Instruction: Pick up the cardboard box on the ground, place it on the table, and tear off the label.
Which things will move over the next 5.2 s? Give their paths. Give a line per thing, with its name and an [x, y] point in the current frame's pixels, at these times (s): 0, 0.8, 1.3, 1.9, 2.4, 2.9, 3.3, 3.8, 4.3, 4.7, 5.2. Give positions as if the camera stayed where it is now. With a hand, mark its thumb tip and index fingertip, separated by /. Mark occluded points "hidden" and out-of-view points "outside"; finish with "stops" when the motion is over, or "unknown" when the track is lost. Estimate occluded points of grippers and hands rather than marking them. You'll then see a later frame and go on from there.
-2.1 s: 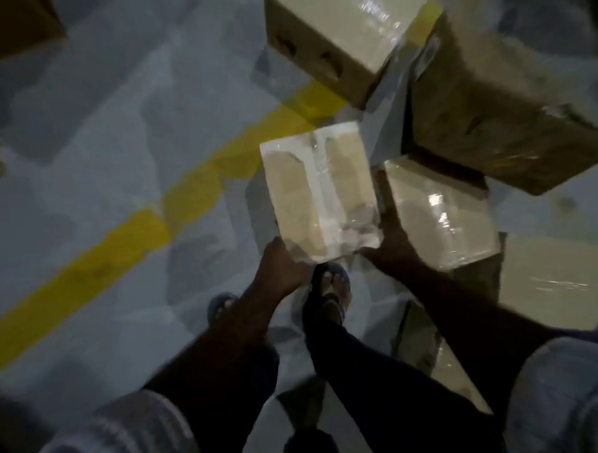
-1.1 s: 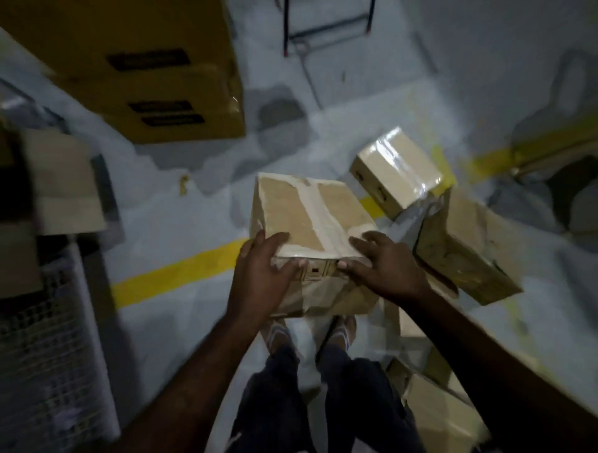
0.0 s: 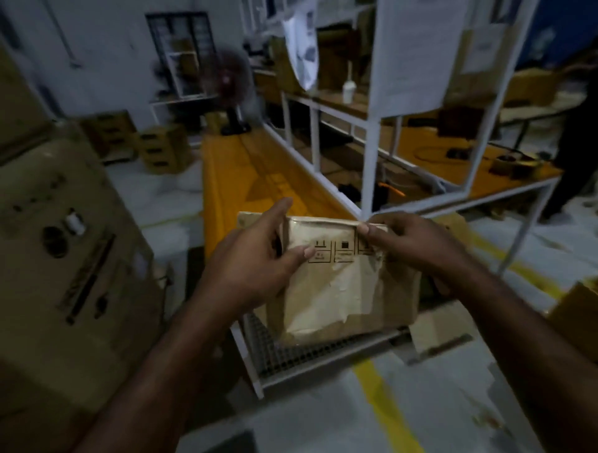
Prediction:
PICO cardboard box with whitish tape: [336, 278] [261, 184] [262, 160] [266, 166] [261, 167] stops
white barcode label marked 50/39: hidden [269, 200] [269, 200] [283, 188] [289, 194] [293, 193] [293, 191] [294, 192] [295, 189] [294, 186] [290, 185]
left hand: [315, 245]/[290, 188] [291, 152]/[279, 130] [303, 152]/[297, 136] [274, 138]/[268, 136] [267, 136]/[265, 134] [270, 135]/[268, 135] [269, 135]/[268, 140] [277, 136]/[276, 134] [272, 136]/[266, 135] [268, 137]/[266, 140] [273, 138]/[269, 136]
right hand: [359, 222]/[362, 236] [305, 158]/[302, 166] [306, 149]/[301, 154] [292, 144]/[296, 131] [280, 137]/[282, 129] [283, 139]/[286, 137] stops

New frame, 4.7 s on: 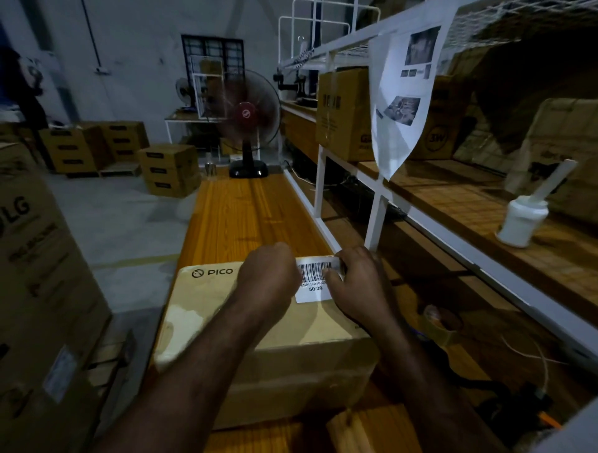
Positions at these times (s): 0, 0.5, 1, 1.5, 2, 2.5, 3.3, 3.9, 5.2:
PICO cardboard box with whitish tape: [269, 338] [272, 340] [272, 339] [271, 342] [271, 341] [269, 339] [267, 339] [272, 373] [275, 396]
white barcode label marked 50/39: [316, 279] [310, 278] [307, 277] [306, 275] [306, 268] [311, 266] [324, 270] [318, 313] [315, 333]
left hand: [295, 265]/[291, 273] [306, 269]/[299, 265] [307, 271]/[303, 261] [303, 262]/[298, 253] [307, 276]/[315, 282] [305, 272]/[311, 274] [319, 254]/[302, 272] [330, 322]/[317, 293] [353, 365]/[348, 331]
right hand: [327, 265]/[334, 259] [328, 265]/[336, 259] [322, 273]/[334, 251] [307, 287]/[313, 283] [310, 279]/[317, 287] [317, 276]/[320, 279] [323, 284]/[319, 280] [370, 314]/[365, 304] [361, 342]/[342, 291]

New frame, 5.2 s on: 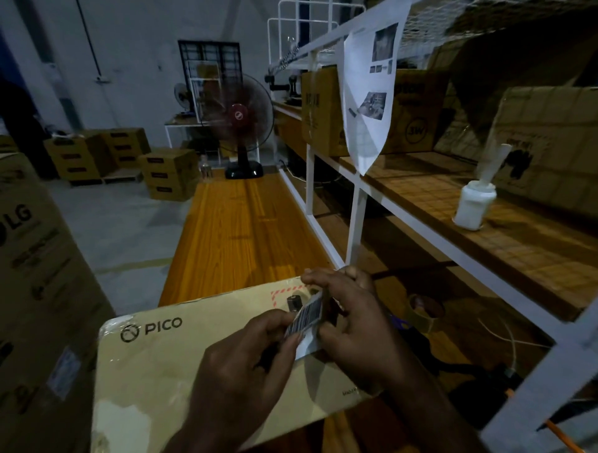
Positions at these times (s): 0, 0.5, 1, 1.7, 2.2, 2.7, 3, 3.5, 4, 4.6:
PICO cardboard box with whitish tape: [234, 369] [234, 366] [236, 361] [238, 353] [239, 349] [238, 346] [250, 345] stops
white barcode label marked 50/39: [306, 326] [314, 327] [293, 313] [256, 248] [249, 242] [243, 240] [248, 242] [245, 239] [252, 240] [242, 237]
left hand: [303, 339]/[298, 308] [304, 350]/[295, 317] [272, 320]/[275, 299] [228, 242]/[236, 235] [223, 242]/[230, 231] [217, 240]/[223, 228] [225, 241]/[229, 226] [224, 237]/[227, 224] [230, 235]/[233, 225] [220, 237]/[224, 223]
right hand: [323, 323]/[303, 275] [323, 324]/[323, 310] [325, 312]/[326, 300] [301, 305]/[306, 312] [299, 281]/[305, 285] [277, 274]/[281, 279] [309, 282]/[310, 285] [234, 337]/[271, 299] [261, 348]/[291, 290] [206, 336]/[246, 280]

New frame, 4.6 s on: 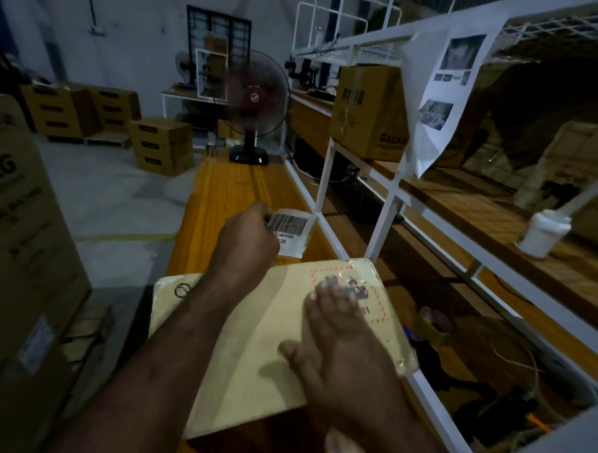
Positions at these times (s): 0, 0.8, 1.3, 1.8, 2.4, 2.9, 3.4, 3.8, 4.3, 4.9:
PICO cardboard box with whitish tape: [276, 341] [280, 321] [274, 255] [268, 226] stops
white barcode label marked 50/39: [291, 232] [222, 239] [232, 233] [248, 253] [95, 344] outside hidden hidden hidden hidden
left hand: [268, 228]/[273, 214] [199, 248]/[198, 244] [220, 242]/[219, 234] [236, 255]/[235, 248] [65, 357]/[74, 350] unknown
right hand: [286, 340]/[305, 279] [316, 282]/[339, 257] [301, 267]/[320, 246] [268, 243]/[267, 248] [122, 326]/[115, 329] outside unknown

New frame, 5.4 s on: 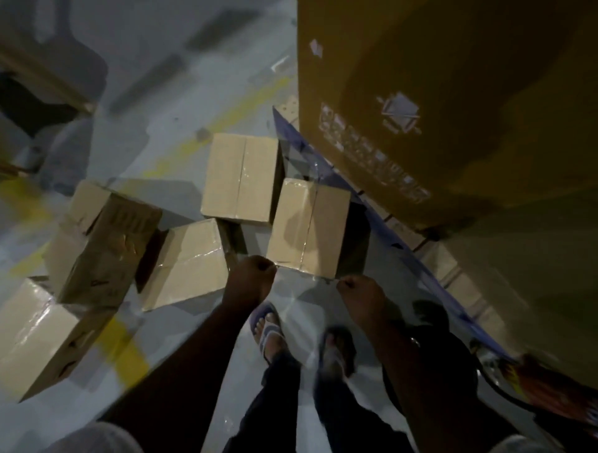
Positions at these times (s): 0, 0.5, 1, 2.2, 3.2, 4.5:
PICO cardboard box with clear tape: [313, 229] [312, 226] [331, 283] hidden hidden hidden
left hand: [279, 267]/[280, 282] [293, 257]/[274, 251] [287, 227]/[273, 238] unknown
right hand: [341, 284]/[339, 288] [315, 263]/[329, 254] [378, 282]/[413, 265] unknown

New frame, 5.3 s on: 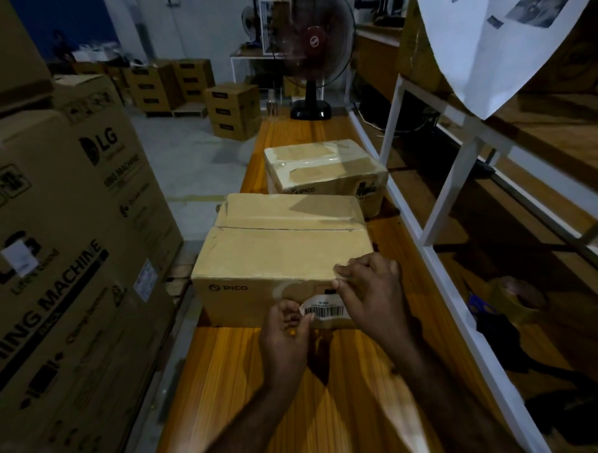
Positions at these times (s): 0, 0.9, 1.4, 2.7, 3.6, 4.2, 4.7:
PICO cardboard box with clear tape: [285, 260] [285, 260] [284, 262] [283, 249] [273, 228] stops
white barcode label: [324, 307] [329, 311] [337, 317] [236, 161] [277, 139] stops
left hand: [311, 318]/[299, 308] [318, 321]/[315, 309] [321, 338]/[329, 327] [221, 173]/[220, 156] [258, 150]/[265, 142] [261, 149]/[267, 141] [264, 150]/[270, 138]
right hand: [337, 279]/[338, 266] [338, 281]/[340, 264] [362, 284]/[352, 266] [350, 230]/[388, 160] [287, 184]/[316, 166] [268, 209]/[281, 189] [307, 233]/[315, 204]

